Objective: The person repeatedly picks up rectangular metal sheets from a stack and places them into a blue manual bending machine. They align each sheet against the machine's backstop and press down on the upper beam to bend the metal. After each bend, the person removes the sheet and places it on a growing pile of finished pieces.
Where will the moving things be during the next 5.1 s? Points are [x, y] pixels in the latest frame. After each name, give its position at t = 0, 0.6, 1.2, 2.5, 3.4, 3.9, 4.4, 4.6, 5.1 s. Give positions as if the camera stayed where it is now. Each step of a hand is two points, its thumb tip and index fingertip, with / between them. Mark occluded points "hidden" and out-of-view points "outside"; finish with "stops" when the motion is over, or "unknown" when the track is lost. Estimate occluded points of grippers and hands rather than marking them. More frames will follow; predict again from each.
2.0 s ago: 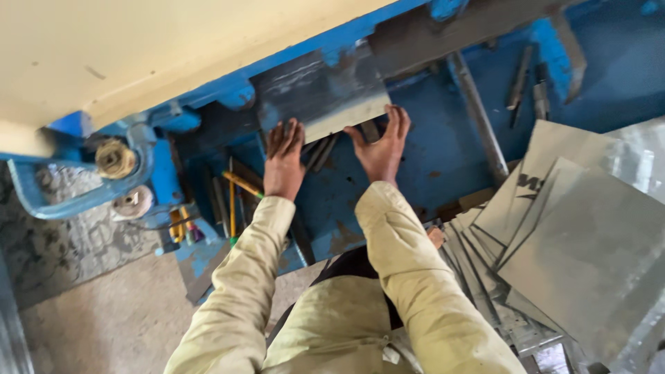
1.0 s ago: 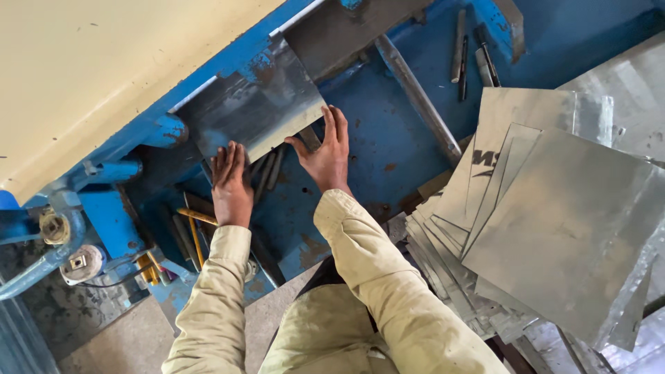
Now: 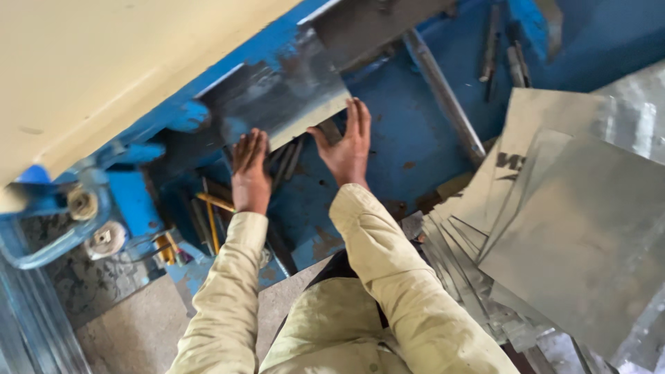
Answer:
rectangular metal sheet: [279, 93] [292, 94] [294, 91] [291, 98] [294, 97] [384, 180] outside outside outside
left hand: [258, 165]/[262, 133] [259, 165]/[259, 137] [261, 166]/[259, 136] [260, 170]/[257, 138] [258, 174]/[262, 156] [401, 315]/[396, 293] outside/[499, 365] [512, 311]/[490, 281] [504, 278]/[481, 265]
right hand: [310, 126]/[351, 97] [305, 132]/[342, 102] [305, 130]/[342, 100] [301, 134]/[340, 103] [339, 111]/[346, 114] [413, 230]/[423, 217] outside outside outside

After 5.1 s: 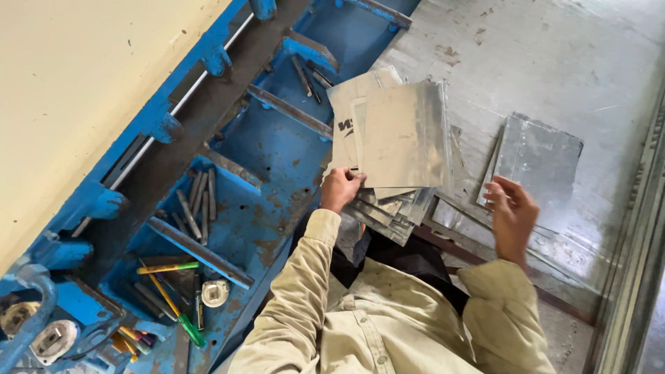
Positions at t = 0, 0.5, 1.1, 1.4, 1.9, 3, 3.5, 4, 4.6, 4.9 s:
rectangular metal sheet: [405, 135] [398, 138] [438, 148] [380, 196] [307, 232] [238, 274] [232, 283] [240, 281] [320, 243] [351, 221]
left hand: [365, 175]/[353, 181] [358, 179]/[344, 184] [286, 205]/[289, 206] [234, 211]/[241, 201] [205, 241]/[214, 233] [263, 242]/[273, 243] [265, 237]/[284, 228] [266, 243]/[293, 229] [244, 233]/[262, 240] [282, 225]/[286, 221]
right hand: [493, 185]/[494, 177] [439, 177]/[433, 188] [475, 181]/[487, 176] [426, 180]/[430, 173] [327, 222]/[321, 207] [296, 261]/[289, 263] [314, 246]/[308, 249] [317, 257]/[313, 259] [358, 237]/[313, 239] [404, 210]/[392, 204]

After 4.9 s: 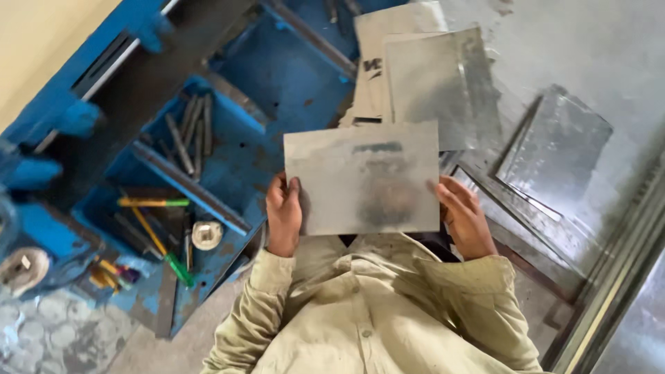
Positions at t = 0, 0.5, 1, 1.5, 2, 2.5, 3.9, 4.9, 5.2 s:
rectangular metal sheet: [362, 179] [401, 188] [404, 187] [407, 187] [379, 182] [209, 87] [198, 35] [198, 36] [194, 40]
left hand: [295, 180]/[299, 175] [332, 172]/[335, 156] [332, 170]/[333, 153] [339, 172]/[341, 153] [297, 173]/[300, 164] [172, 126]/[170, 123] [202, 101]/[185, 78] stops
right hand: [448, 187]/[430, 176] [455, 203]/[448, 194] [456, 200]/[446, 193] [462, 200]/[450, 192] [434, 192]/[429, 178] [267, 128]/[243, 78] [249, 28]/outside stops

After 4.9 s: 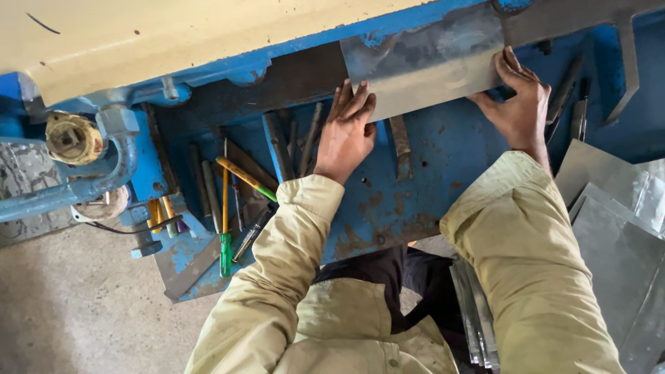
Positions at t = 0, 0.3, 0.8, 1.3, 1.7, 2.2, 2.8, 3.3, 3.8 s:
rectangular metal sheet: [424, 64] [411, 66] [405, 66] [406, 68] [407, 70] [424, 66] [416, 67] stops

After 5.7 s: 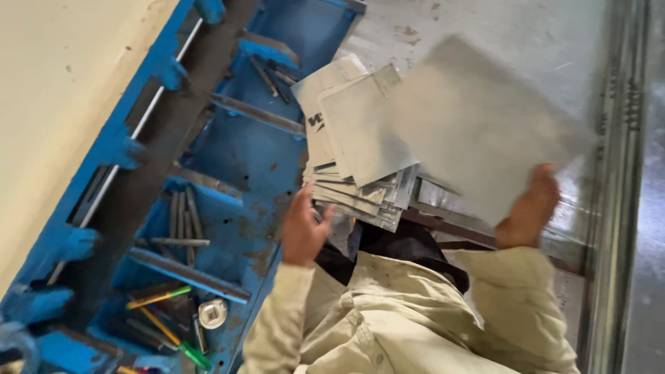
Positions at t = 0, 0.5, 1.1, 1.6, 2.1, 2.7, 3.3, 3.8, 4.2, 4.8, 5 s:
rectangular metal sheet: [364, 127] [360, 135] [301, 209] [195, 160] [184, 156] [175, 141] [176, 143] [175, 143] [177, 143] [171, 148] [168, 149]
left hand: [333, 207]/[312, 182] [354, 202]/[352, 187] [198, 255]/[175, 246] [157, 208]/[161, 206] [149, 204]/[154, 198] [133, 189]/[144, 184] [138, 189]/[150, 186] [131, 193]/[138, 191] [136, 192]/[147, 191] [134, 194]/[148, 194] [130, 193]/[143, 192]
right hand: [540, 178]/[541, 167] [465, 206]/[457, 215] [339, 235]/[332, 230] [211, 132]/[230, 130] [217, 147]/[176, 120] [193, 119]/[169, 92] [196, 123]/[177, 94] stops

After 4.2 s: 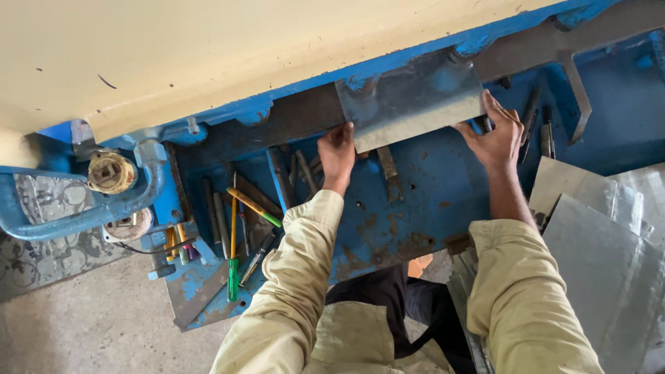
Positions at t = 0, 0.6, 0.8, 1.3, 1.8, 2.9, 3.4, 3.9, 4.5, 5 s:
rectangular metal sheet: [412, 102] [409, 102] [406, 100] [406, 99] [408, 101] [410, 99] [406, 101] [405, 99] [422, 173] [565, 372]
left hand: [351, 123]/[355, 127] [348, 125]/[355, 133] [348, 123]/[354, 129] [348, 120]/[355, 125] [347, 122]/[349, 128] [349, 123]/[354, 128] [348, 122]/[354, 128] [347, 122]/[352, 124] [358, 202]/[358, 192] [453, 267]/[463, 256]
right hand: [457, 125]/[487, 91] [456, 128]/[486, 92] [455, 128]/[485, 91] [453, 125]/[485, 90] [453, 125]/[489, 90] [454, 127]/[478, 100] [451, 128]/[476, 105] [449, 131]/[476, 103] [501, 189]/[526, 174] outside

